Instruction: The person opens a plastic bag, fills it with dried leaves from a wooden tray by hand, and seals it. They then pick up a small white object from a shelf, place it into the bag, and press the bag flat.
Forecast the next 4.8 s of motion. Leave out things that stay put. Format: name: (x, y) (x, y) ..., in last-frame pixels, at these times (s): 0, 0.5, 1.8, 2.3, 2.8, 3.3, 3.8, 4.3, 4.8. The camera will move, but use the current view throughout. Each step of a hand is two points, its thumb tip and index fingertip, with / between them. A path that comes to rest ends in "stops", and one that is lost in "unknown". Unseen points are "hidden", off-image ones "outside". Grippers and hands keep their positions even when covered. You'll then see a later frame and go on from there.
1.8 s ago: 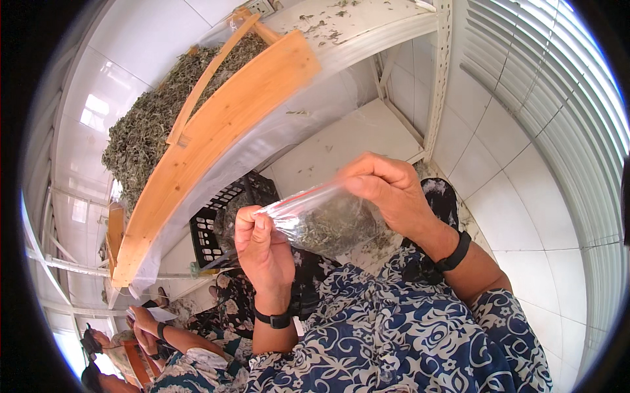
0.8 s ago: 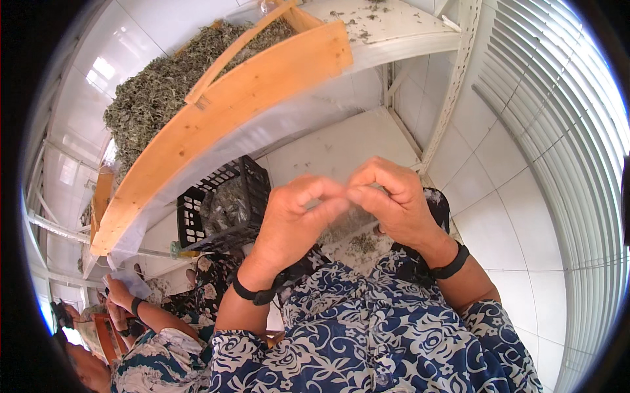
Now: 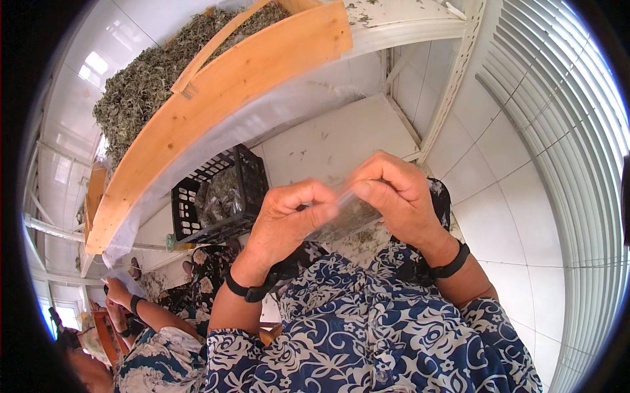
clear zip bag of dried leaves: (348, 212) (358, 209) (338, 200) (332, 224) (334, 224) (324, 211) (322, 200) (316, 202) (277, 207)
left hand: (334, 207)/(332, 208) (324, 212)/(325, 213) (301, 190)/(306, 186) (315, 202)/(316, 201) (318, 200)/(314, 204) (281, 192)/(282, 197) (260, 182)/(267, 182) (276, 169)/(281, 175) (271, 200)/(296, 184)
right hand: (361, 183)/(360, 189) (377, 165)/(373, 168) (384, 159)/(380, 157) (330, 202)/(334, 195) (335, 205)/(342, 200) (378, 181)/(381, 180) (372, 165)/(367, 172) (340, 176)/(338, 178) (286, 234)/(279, 226)

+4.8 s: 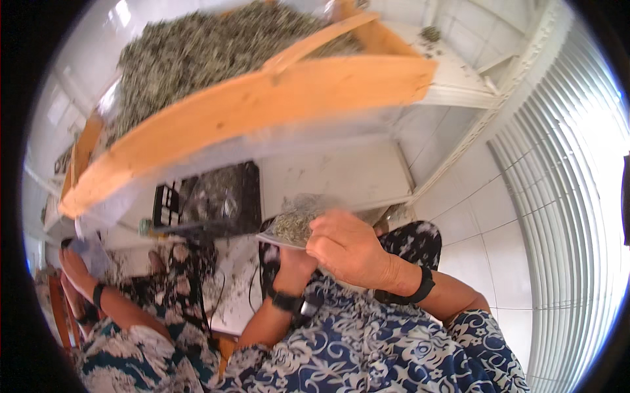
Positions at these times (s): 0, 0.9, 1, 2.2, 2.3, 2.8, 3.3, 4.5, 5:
clear zip bag of dried leaves: (299, 222) (309, 254) (312, 255) (326, 246) (327, 248) (357, 239) (361, 244) (369, 247) (365, 244)
left hand: (285, 213)/(312, 203) (285, 215)/(321, 203) (287, 214)/(324, 204) (295, 216)/(327, 204) (298, 220)/(328, 207) (315, 221)/(330, 213) (355, 241)/(350, 222) (356, 232)/(349, 216) (364, 242)/(360, 224)
right hand: (316, 252)/(313, 243) (304, 221)/(303, 193) (307, 218)/(306, 192) (354, 213)/(355, 189) (357, 219)/(351, 207) (368, 227)/(367, 203) (371, 236)/(370, 207) (375, 228)/(368, 215) (379, 215)/(373, 205)

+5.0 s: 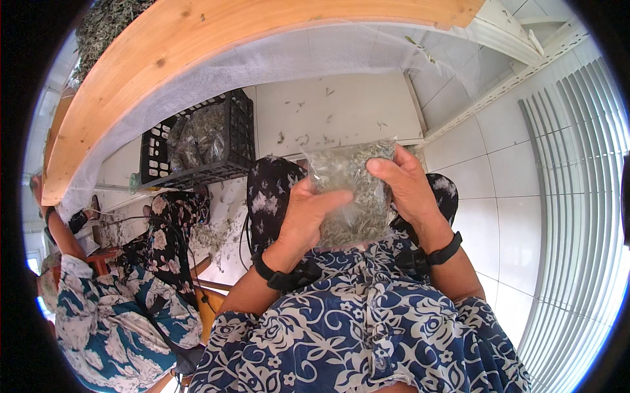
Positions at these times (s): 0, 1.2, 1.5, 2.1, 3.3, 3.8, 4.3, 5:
clear zip bag of dried leaves: (350, 195) (306, 175) (309, 174) (334, 194) (294, 204) (323, 206) (279, 178) (298, 169)
left hand: (349, 192)/(346, 168) (268, 158)/(308, 134) (267, 160)/(312, 137) (296, 157)/(326, 154) (292, 178)/(329, 163) (319, 174)/(355, 178) (275, 155)/(310, 132) (275, 152)/(308, 130)
right hand: (370, 157)/(364, 144) (281, 187)/(279, 132) (276, 188)/(279, 141) (362, 144)/(353, 138) (272, 212)/(267, 154) (322, 148)/(326, 157) (282, 234)/(279, 201) (278, 165)/(282, 117)

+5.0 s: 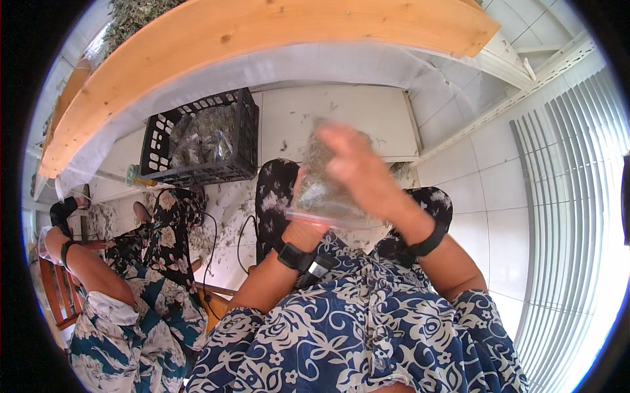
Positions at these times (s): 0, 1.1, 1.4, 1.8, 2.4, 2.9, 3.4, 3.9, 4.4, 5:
clear zip bag of dried leaves: (331, 177) (347, 179) (345, 187) (343, 198) (341, 207) (342, 219) (330, 181) (326, 177) (337, 177) (345, 184)
left hand: (304, 159)/(335, 143) (316, 146)/(353, 139) (322, 155)/(357, 149) (319, 164)/(352, 154) (314, 167)/(347, 159) (338, 179)/(360, 172) (302, 168)/(333, 158) (304, 166)/(337, 153) (310, 165)/(341, 157) (308, 169)/(344, 165)
right hand: (323, 172)/(325, 130) (358, 122)/(352, 100) (338, 132)/(343, 98) (317, 160)/(321, 125) (322, 184)/(319, 149) (349, 159)/(341, 138) (379, 165)/(376, 167) (311, 211)/(309, 157) (304, 222)/(292, 178) (359, 158)/(345, 141)

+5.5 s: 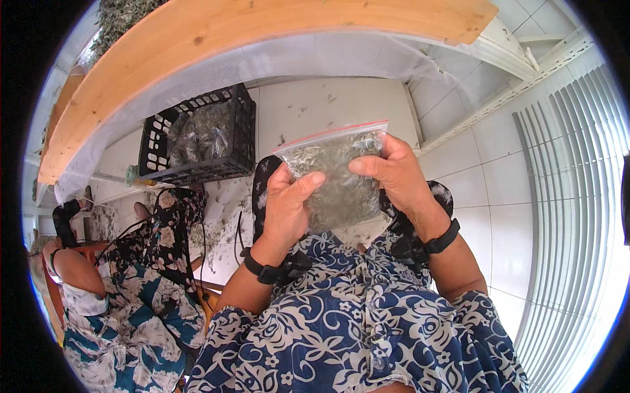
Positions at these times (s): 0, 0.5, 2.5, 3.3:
clear zip bag of dried leaves: (337, 177) (340, 166) (337, 181) (326, 157)
left hand: (319, 171)/(316, 146) (306, 140)/(318, 130) (316, 153)/(317, 140) (329, 196)/(326, 167)
right hand: (353, 160)/(347, 132) (361, 151)/(349, 134) (349, 156)/(342, 141) (334, 128)/(329, 122)

